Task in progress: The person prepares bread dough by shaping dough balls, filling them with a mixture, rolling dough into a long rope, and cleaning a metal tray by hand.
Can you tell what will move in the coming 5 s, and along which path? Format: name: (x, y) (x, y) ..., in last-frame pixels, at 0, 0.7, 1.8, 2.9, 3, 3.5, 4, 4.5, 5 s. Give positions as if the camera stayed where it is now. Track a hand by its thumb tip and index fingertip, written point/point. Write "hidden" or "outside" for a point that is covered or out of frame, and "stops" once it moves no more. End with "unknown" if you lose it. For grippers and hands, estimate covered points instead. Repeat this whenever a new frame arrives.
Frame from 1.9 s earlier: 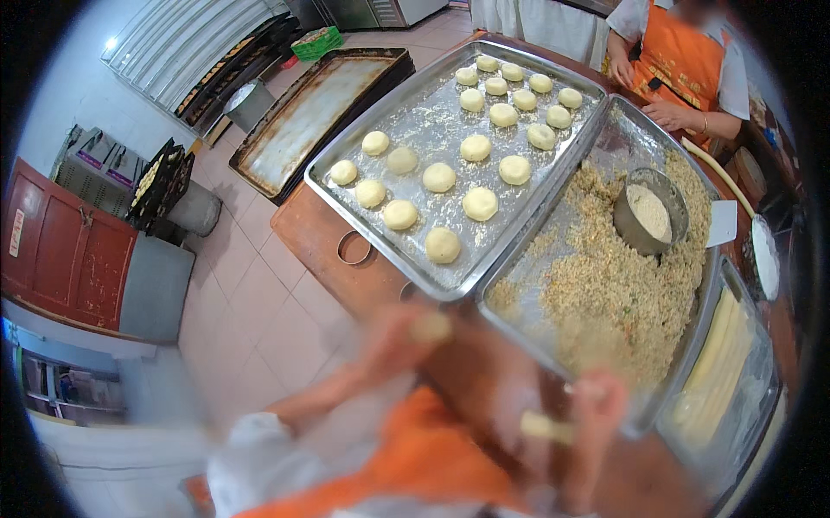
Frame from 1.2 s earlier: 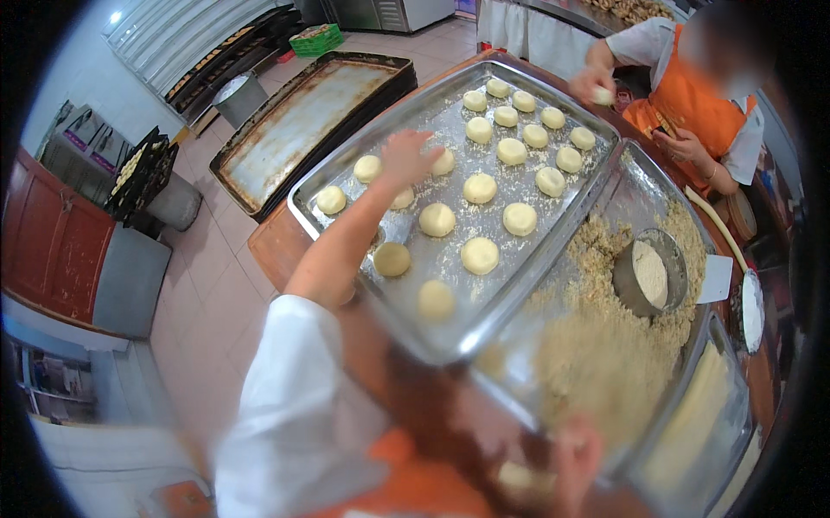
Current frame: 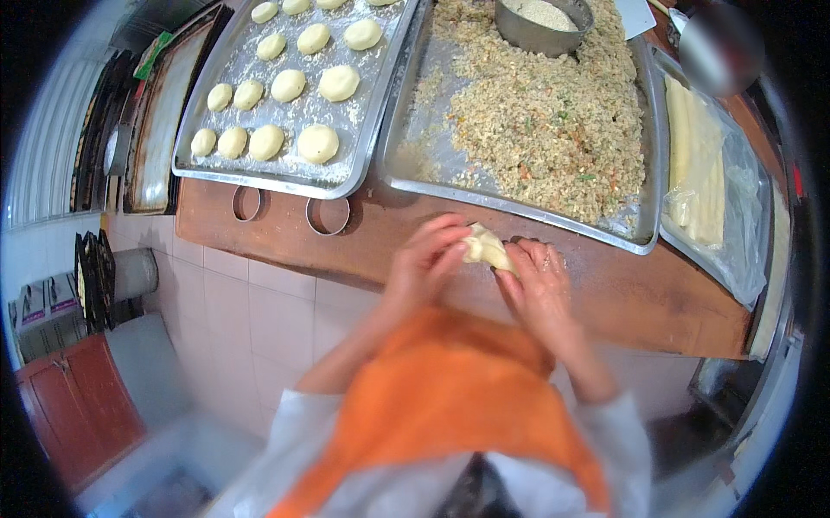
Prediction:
round filled dough ball: (482, 243) (480, 256) hidden (415, 254) (415, 254) (433, 251) (441, 237) (459, 228) (467, 196)
short piece of dough rope: (502, 260) hidden (527, 275) (531, 268) stops
left hand: (454, 245)/(458, 226) (479, 261)/(479, 232) (440, 261)/(442, 223) (296, 233)/(293, 223) (312, 233)/(308, 222) (427, 249)/(431, 229) (438, 238)/(467, 210) (454, 223)/(480, 200) (446, 166)/(487, 161)
right hand: (504, 275)/(512, 247) (500, 271)/(500, 241) (552, 287)/(550, 245) (517, 152)/(502, 137) (522, 154)/(507, 141) (490, 150)/(506, 149) (512, 159)/(503, 130) (517, 153)/(529, 144) (560, 70)/(552, 91)

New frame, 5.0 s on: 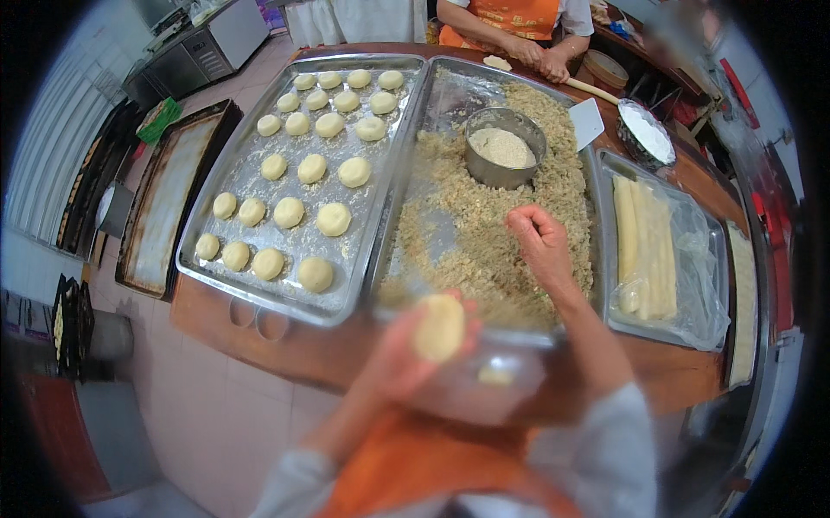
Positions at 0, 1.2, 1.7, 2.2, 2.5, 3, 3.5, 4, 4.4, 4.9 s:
round filled dough ball: (438, 326) (483, 274) (481, 259) (477, 262) (495, 264) (488, 274) (492, 261) (483, 247) (494, 265) (493, 312)
left hand: (422, 304)/(454, 295) (480, 227)/(483, 207) (458, 228)/(480, 232) (449, 239)/(475, 234) (469, 240)/(476, 231) (471, 247)/(490, 247) (465, 232)/(488, 230) (460, 219)/(485, 217) (463, 226)/(499, 235) (480, 319)/(501, 292)
right hand: (515, 210)/(509, 228) (494, 286)/(486, 257) (493, 280)/(497, 258) (490, 286)/(494, 259) (500, 275)/(495, 255) (479, 266)/(485, 226) (550, 225)/(510, 209) (473, 252)/(487, 202) (483, 299)/(502, 231) (477, 325)/(471, 285)

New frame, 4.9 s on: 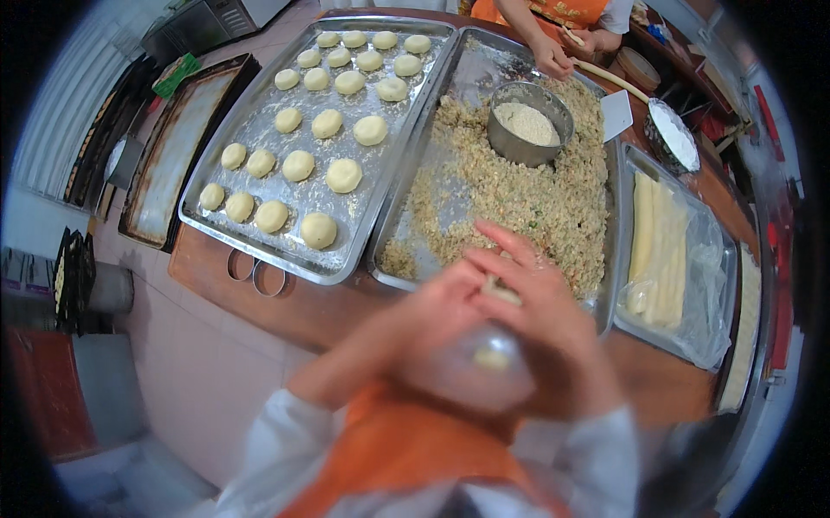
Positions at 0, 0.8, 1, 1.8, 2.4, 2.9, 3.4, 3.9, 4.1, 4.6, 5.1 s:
round filled dough ball: (501, 290) (483, 291) (481, 292) (496, 313) (495, 316) (495, 317) (490, 323) (487, 316) (486, 325) (484, 321) (466, 302)
left hand: (486, 295)/(511, 270) (446, 284)/(480, 270) (457, 291)/(478, 271) (488, 315)/(500, 283) (499, 324)/(492, 302) (493, 339)/(491, 290) (490, 333)/(488, 289) (482, 336)/(478, 296) (482, 335)/(476, 291) (485, 334)/(479, 290) (451, 297)/(461, 273)
right hand: (482, 302)/(480, 258) (470, 280)/(479, 261) (467, 295)/(484, 268) (499, 293)/(507, 258) (491, 304)/(467, 283) (527, 290)/(480, 291) (510, 297)/(474, 298) (502, 285)/(471, 291) (504, 289)/(471, 289) (510, 280)/(471, 280) (485, 299)/(493, 262)

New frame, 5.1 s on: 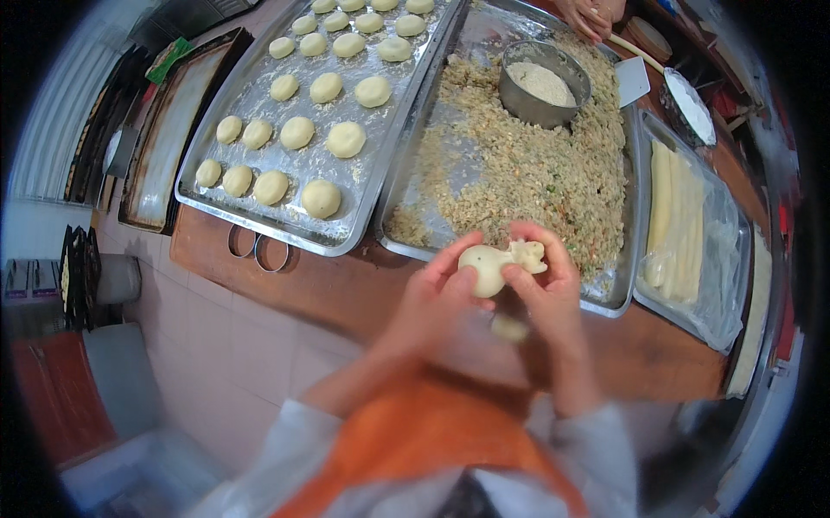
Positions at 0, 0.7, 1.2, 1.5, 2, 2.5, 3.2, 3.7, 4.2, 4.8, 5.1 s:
round filled dough ball: (482, 271) (484, 263) (480, 281) (473, 289) (477, 280) (464, 276) (374, 290) (372, 279) (327, 247) (260, 91) (258, 82)
small dough scrap: (527, 256) (533, 265) (533, 293) (526, 304) (525, 286) (535, 325) (559, 293) (467, 322) (449, 321) stops
left hand: (467, 266)/(476, 239) (456, 264)/(478, 252) (457, 274)/(470, 253) (458, 276)/(474, 260) (463, 279)/(468, 247) (471, 297)/(468, 255) (389, 327)/(380, 283) (370, 292)/(350, 267) (341, 260)/(306, 227) (252, 87)/(246, 89) (273, 131)/(268, 119)
right hand: (504, 268)/(512, 227) (514, 278)/(512, 252) (507, 300)/(512, 280) (499, 312)/(505, 289) (508, 301)/(511, 272) (522, 321)/(543, 306) (541, 299)/(553, 280) (466, 333)/(463, 311) (463, 330)/(456, 311) (467, 313)/(453, 290) (462, 322)/(456, 307)

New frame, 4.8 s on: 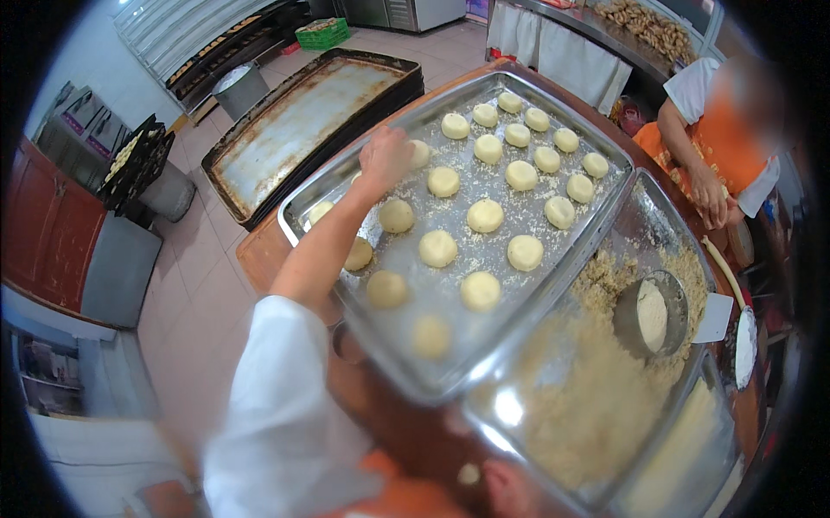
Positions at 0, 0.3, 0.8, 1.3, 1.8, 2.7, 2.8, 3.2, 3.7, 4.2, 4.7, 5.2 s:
left hand: (410, 147)/(403, 142) (422, 232)/(423, 213) (418, 382)/(417, 370) (438, 381)/(430, 371) (447, 379)/(434, 366) (484, 464)/(496, 459) (490, 459)/(501, 457) (530, 453)/(536, 453) (561, 496)/(566, 498) outside outside outside
right hand: (494, 480)/(494, 460) (486, 485)/(488, 471) (470, 498)/(475, 487) (476, 504)/(482, 496) (530, 459)/(540, 448) (549, 513)/(553, 509) (542, 514)/(544, 510) (542, 501)/(548, 499) outside outside outside outside

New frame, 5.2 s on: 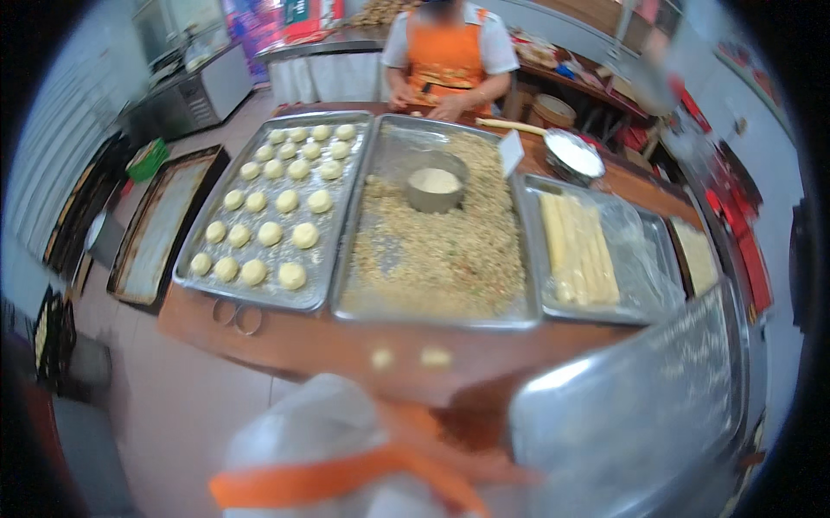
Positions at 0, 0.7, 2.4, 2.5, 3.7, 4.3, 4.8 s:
empty flour-dusted metal tray: (635, 421) (229, 180) (189, 216) (187, 215) (205, 237) (227, 228) (231, 220)
left hand: (522, 486)/(523, 472) (228, 303)/(239, 295) (194, 289)/(188, 274) (195, 289)/(189, 275) (194, 293)/(191, 282) (196, 295)/(191, 287) (199, 300)/(197, 292)
right hand: (573, 470)/(596, 456) (370, 292)/(375, 261) (275, 159)/(274, 147) (273, 154)/(273, 143) (280, 277)/(283, 280) (303, 248)/(302, 253) (310, 282)/(324, 284)

